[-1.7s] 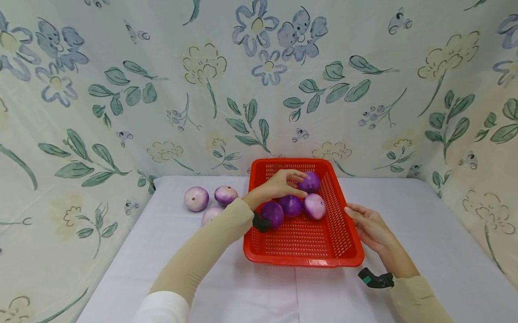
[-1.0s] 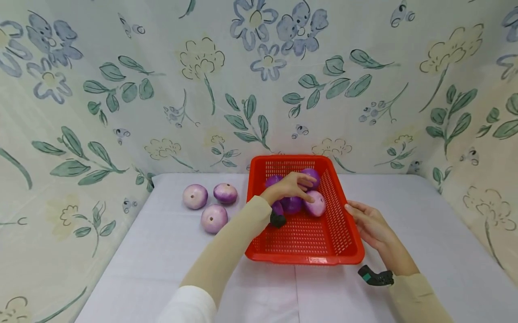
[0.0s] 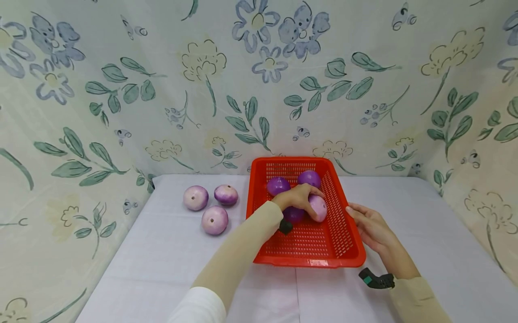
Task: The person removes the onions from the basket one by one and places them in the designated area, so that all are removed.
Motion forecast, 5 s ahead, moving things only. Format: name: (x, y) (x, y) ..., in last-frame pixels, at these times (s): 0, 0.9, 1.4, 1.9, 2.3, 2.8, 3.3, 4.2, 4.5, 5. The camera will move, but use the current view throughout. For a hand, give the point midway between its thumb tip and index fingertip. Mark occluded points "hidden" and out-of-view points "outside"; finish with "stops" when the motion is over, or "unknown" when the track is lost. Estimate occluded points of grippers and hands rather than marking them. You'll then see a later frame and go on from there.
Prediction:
pale pink onion: (316, 208) (316, 199) (312, 197) (295, 183) (268, 171) (239, 170) (219, 182) (192, 201) (185, 208) (183, 216)
left hand: (327, 208) (325, 197) (321, 195) (302, 179) (275, 168) (247, 167) (224, 178) (196, 197) (190, 205) (187, 213)

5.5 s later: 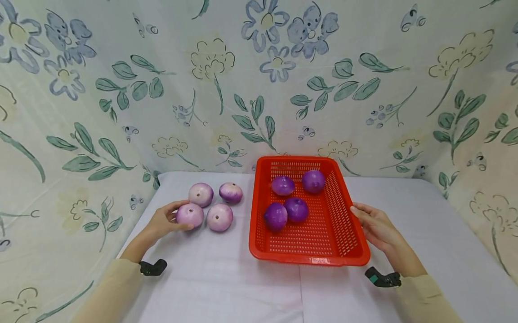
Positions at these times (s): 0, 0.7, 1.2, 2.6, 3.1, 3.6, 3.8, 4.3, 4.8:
left hand: (193, 213) (197, 215) (194, 213) (262, 175) (299, 178) (314, 191) (315, 195) (316, 201) (312, 205)

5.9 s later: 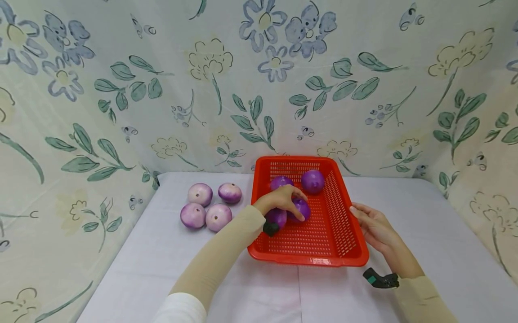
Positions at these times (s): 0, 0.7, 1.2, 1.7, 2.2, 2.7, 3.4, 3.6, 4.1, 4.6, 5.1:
dark purple onion: (299, 210) (305, 203) (307, 197) (302, 188) (277, 182) (247, 179) (210, 178) (199, 178) (184, 183) (174, 189) (172, 192)
left hand: (311, 210) (317, 201) (318, 195) (312, 185) (288, 178) (258, 174) (219, 173) (207, 174) (190, 177) (179, 183) (178, 187)

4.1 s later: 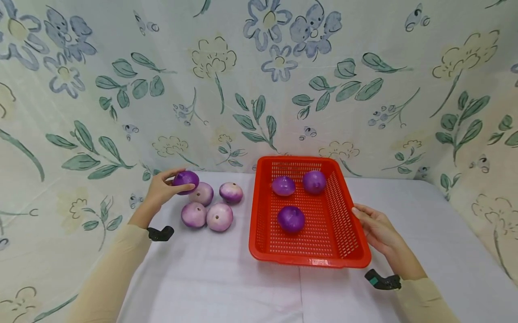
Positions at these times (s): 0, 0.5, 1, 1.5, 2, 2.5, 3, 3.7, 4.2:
dark purple onion: (186, 182) (176, 188) (174, 192) stops
left hand: (191, 176) (180, 182) (179, 186) (179, 189) (179, 189) (178, 187) (178, 180) (209, 169) (234, 168)

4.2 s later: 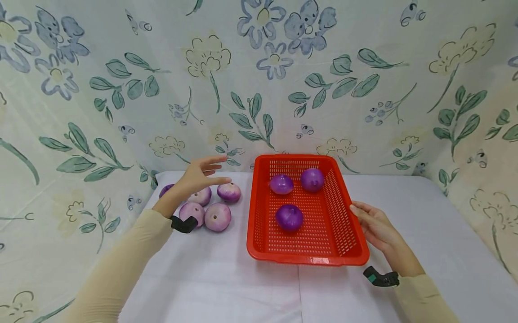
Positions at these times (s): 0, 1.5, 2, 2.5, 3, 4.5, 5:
dark purple onion: (289, 217) (289, 217) (289, 217) (290, 218) (290, 219) (299, 201) (296, 193)
left hand: (231, 168) (305, 194) (306, 208) (302, 215) (303, 219) (312, 198) (305, 189)

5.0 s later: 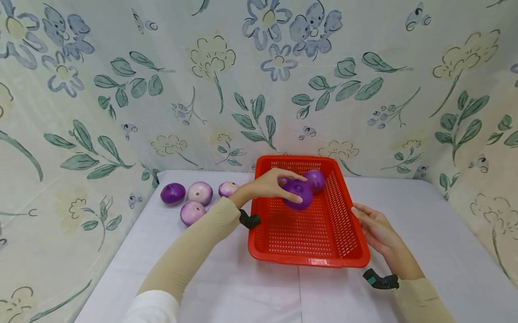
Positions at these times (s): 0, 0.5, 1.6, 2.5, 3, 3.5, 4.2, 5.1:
dark purple onion: (298, 195) (286, 191) (240, 185) (200, 191) (181, 198) (167, 205) (163, 213) (164, 215)
left hand: (308, 191) (296, 185) (248, 178) (206, 185) (185, 191) (169, 198) (168, 206) (166, 206)

